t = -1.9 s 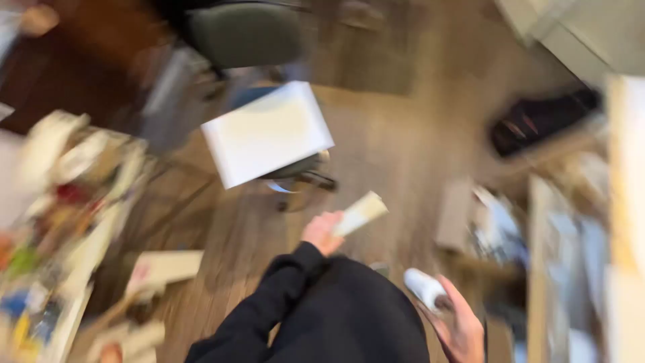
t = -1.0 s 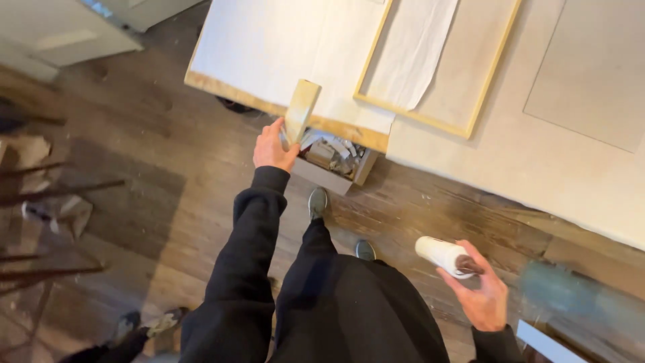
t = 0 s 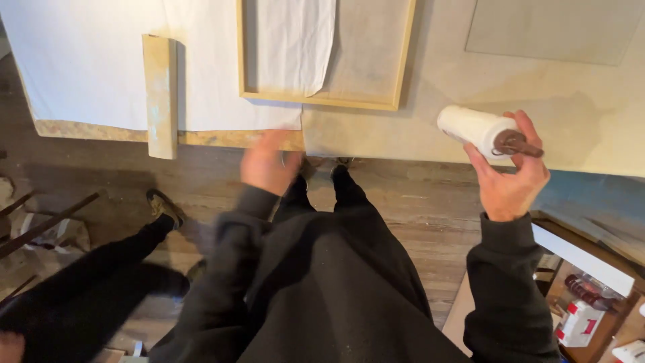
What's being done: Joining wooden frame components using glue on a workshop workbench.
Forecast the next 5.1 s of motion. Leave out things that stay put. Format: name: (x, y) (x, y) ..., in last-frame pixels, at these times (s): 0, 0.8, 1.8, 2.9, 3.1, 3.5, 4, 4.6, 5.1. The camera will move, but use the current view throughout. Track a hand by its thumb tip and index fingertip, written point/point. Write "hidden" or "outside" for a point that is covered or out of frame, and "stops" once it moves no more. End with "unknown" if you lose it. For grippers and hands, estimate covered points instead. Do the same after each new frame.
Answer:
white glue bottle with brown nozzle: (480, 131) (463, 130) (463, 122) (464, 74) (443, 71) (432, 72) stops
left hand: (294, 155)/(290, 129) (495, 135)/(491, 126) (463, 110)/(466, 88) (353, 133)/(363, 104) (351, 125)/(367, 98) (357, 129)/(363, 97) stops
right hand: (467, 147)/(515, 115) (457, 135)/(487, 106) (454, 165)/(429, 177) (474, 80)/(489, 60) (462, 75)/(478, 53) (454, 81)/(467, 52) (447, 85)/(467, 51) (443, 82)/(464, 49) (439, 83)/(464, 49)

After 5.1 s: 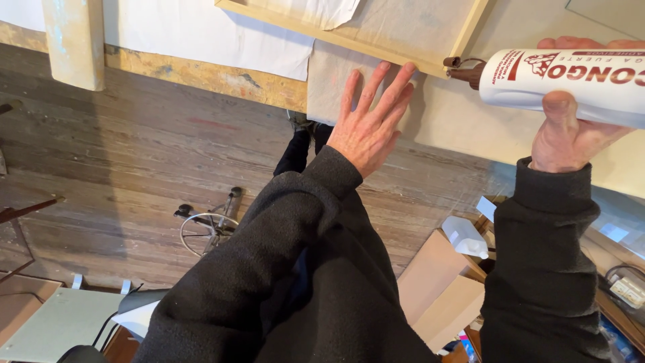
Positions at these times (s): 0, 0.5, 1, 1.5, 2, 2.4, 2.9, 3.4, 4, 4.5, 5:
white glue bottle with brown nozzle: (566, 83) (572, 82) (587, 98) (586, 77) (352, 20) (323, 33) (321, 36) (339, 31) (568, 13) (634, 166) outside
left hand: (387, 127)/(409, 84) (388, 129)/(408, 83) (373, 122)/(399, 80) (311, 77)/(333, 44) (358, 91)/(363, 66) (361, 97)/(362, 66) (361, 101)/(363, 67) (359, 95)/(360, 67) (350, 122)/(376, 79) (350, 118)/(379, 72) (387, 107)/(404, 48)
right hand: (548, 94)/(632, 53) (542, 92)/(630, 48) (587, 114)/outside (637, 97)/outside (351, 34)/outside (341, 44)/outside (333, 46)/outside (340, 43)/outside outside (610, 179)/outside outside

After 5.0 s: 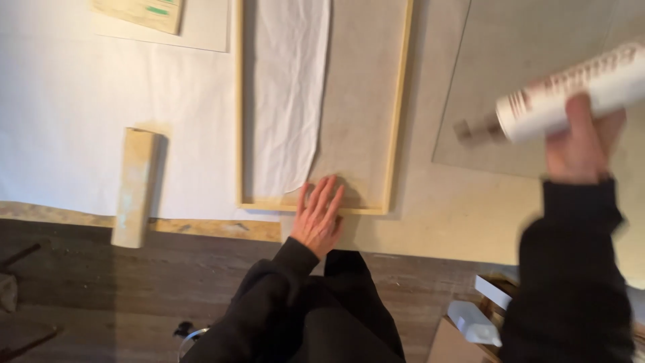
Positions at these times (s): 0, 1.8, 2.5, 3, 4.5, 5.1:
white glue bottle with brown nozzle: (577, 93) (536, 176) stops
left hand: (338, 219)/(339, 184) (336, 192)/(339, 179) (336, 179)/(340, 171) (336, 179)/(339, 171) (342, 177)/(345, 169) (337, 177)/(339, 168)
right hand: (567, 103)/(590, 68) (518, 179)/(514, 157) (391, 190)/(376, 177) (403, 195)/(390, 184) (392, 198)/(388, 182) (383, 208)/(381, 190)

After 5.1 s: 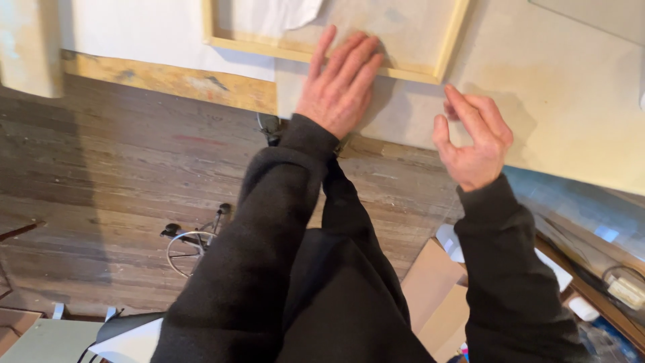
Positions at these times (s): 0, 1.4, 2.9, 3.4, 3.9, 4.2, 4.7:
long wooden sanding block: (27, 40) (27, 40) (27, 40) (27, 40) (27, 40) (27, 40) (127, 36)
light wooden rectangular frame: (333, 24) (333, 24) outside outside (395, 3) (399, 41) (417, 81)
left hand: (369, 70)/(378, 53) (280, 57)/outside outside unknown
right hand: (441, 117)/(449, 87) (277, 92)/(273, 47) (506, 185)/(541, 154) (517, 186)/(538, 164) (444, 184)/(451, 159) (427, 204)/(432, 176) (427, 228)/(437, 199)

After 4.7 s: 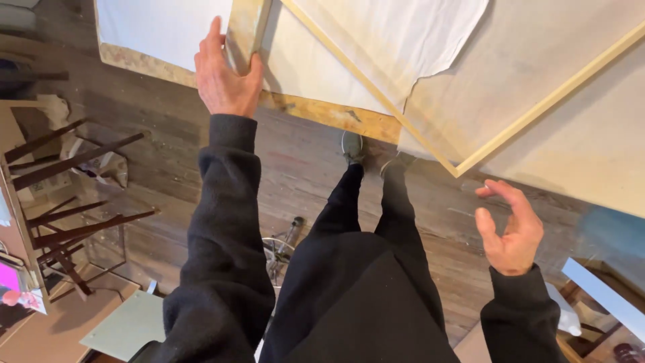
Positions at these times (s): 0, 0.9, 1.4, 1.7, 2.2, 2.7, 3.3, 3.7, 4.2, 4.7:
long wooden sanding block: (246, 30) (183, 24) stops
light wooden rectangular frame: (459, 35) (459, 35) (459, 35) (459, 35) (459, 35) (459, 35) (459, 35) (441, 7) hidden hidden
left hand: (254, 56)/(215, 22) (403, 111)/(429, 77) (399, 102)/(424, 81) (401, 101)/(423, 80) (397, 101)/(420, 80) (395, 103)/(419, 81) (396, 109)/(416, 86) (428, 129)/(438, 129) (601, 212)/(602, 199) outside
right hand: (479, 212)/(491, 185) (487, 168)/(498, 140) (478, 167)/(487, 137) (485, 166)/(486, 144) (481, 173)/(488, 134) (484, 181)/(503, 146) (470, 187)/(478, 156) (480, 236)/(519, 206) (619, 287)/outside outside

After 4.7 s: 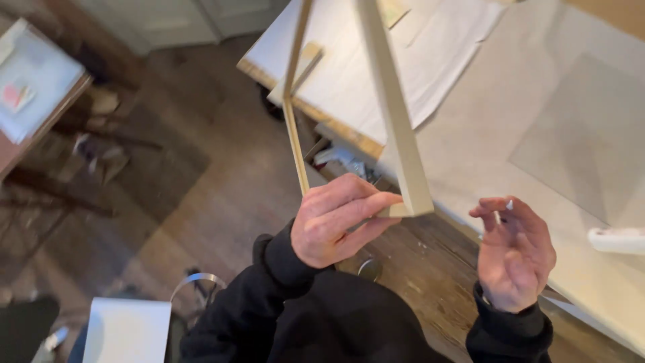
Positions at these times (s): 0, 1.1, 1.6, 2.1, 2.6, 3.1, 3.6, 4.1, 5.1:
light wooden rectangular frame: (341, 91) (147, 209) (145, 210) (144, 210) (148, 208) (151, 209) (154, 208) (160, 202) (259, 220)
left hand: (392, 219)/(399, 199) (315, 250)/(294, 244) (314, 248)/(298, 244) (318, 247)/(300, 244) (318, 250)/(302, 247) (322, 251)/(307, 247) (323, 249)/(308, 244) (326, 241)/(313, 235) (297, 225)/(274, 186)
right hand: (507, 256)/(510, 204) (326, 307)/(305, 235) (356, 309)/(333, 237) (338, 318)/(337, 263) (358, 311)/(372, 248) (342, 320)/(361, 257) (349, 317)/(374, 256) (322, 271)/(358, 201) (339, 229)/(355, 185)

